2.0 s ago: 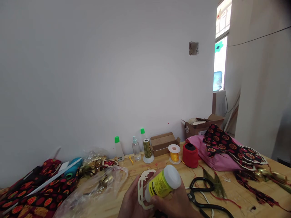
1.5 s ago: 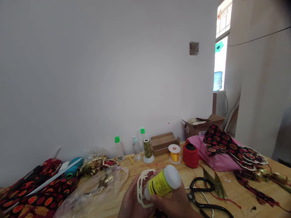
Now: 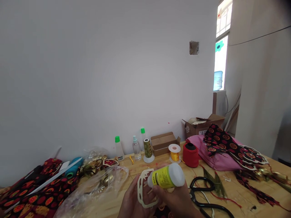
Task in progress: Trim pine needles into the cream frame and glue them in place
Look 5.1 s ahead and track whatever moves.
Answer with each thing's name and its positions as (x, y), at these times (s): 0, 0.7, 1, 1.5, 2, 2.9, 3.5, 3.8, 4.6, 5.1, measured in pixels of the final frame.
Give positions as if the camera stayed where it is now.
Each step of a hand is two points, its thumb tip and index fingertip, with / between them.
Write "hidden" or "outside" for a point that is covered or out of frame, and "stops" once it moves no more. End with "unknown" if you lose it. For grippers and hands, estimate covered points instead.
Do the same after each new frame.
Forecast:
white glue bottle with yellow label: (165, 177) (163, 183) (163, 183) (164, 183) (164, 183) (163, 182) (166, 180) (166, 179) (169, 168) (168, 172)
left hand: (142, 174)/(154, 173) (141, 173)/(153, 172) (141, 173)/(153, 172) (141, 174)/(153, 173) (142, 173)/(154, 174) (141, 173)/(154, 172) (141, 174)/(153, 173) (139, 173)/(150, 171) stops
right hand: (155, 186)/(158, 171) (152, 197)/(156, 174) (153, 196)/(157, 174) (153, 196)/(156, 175) (152, 196)/(155, 174) (153, 196)/(156, 174) (155, 189)/(159, 169) (156, 186)/(160, 169) (159, 173)/(160, 162) (158, 175)/(162, 163)

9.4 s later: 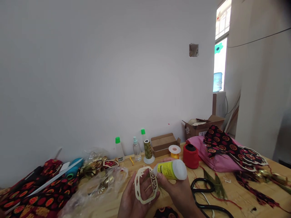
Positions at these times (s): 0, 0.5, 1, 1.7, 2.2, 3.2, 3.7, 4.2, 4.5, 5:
right hand: (160, 173)/(163, 164) (159, 173)/(161, 164) (159, 175)/(164, 167) (159, 174)/(163, 164) (158, 177)/(163, 165) (159, 176)/(164, 166) (158, 176)/(163, 166) (158, 177)/(163, 166) (159, 176)/(164, 165) (158, 179)/(163, 165)

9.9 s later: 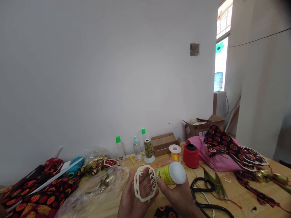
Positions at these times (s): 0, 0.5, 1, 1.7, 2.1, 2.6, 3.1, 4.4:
right hand: (159, 176)/(163, 167) (158, 177)/(162, 168) (159, 178)/(163, 170) (159, 177)/(163, 169) (159, 178)/(163, 170) (159, 177)/(164, 168) (160, 176)/(164, 171) (159, 180)/(162, 176)

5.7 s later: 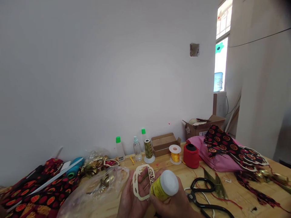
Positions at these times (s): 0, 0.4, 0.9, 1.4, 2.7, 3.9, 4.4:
right hand: (155, 191)/(157, 184) (157, 186)/(159, 178) (156, 188)/(158, 181) (155, 189)/(158, 182) (156, 189)/(157, 181) (155, 193)/(155, 183) (154, 191)/(155, 182)

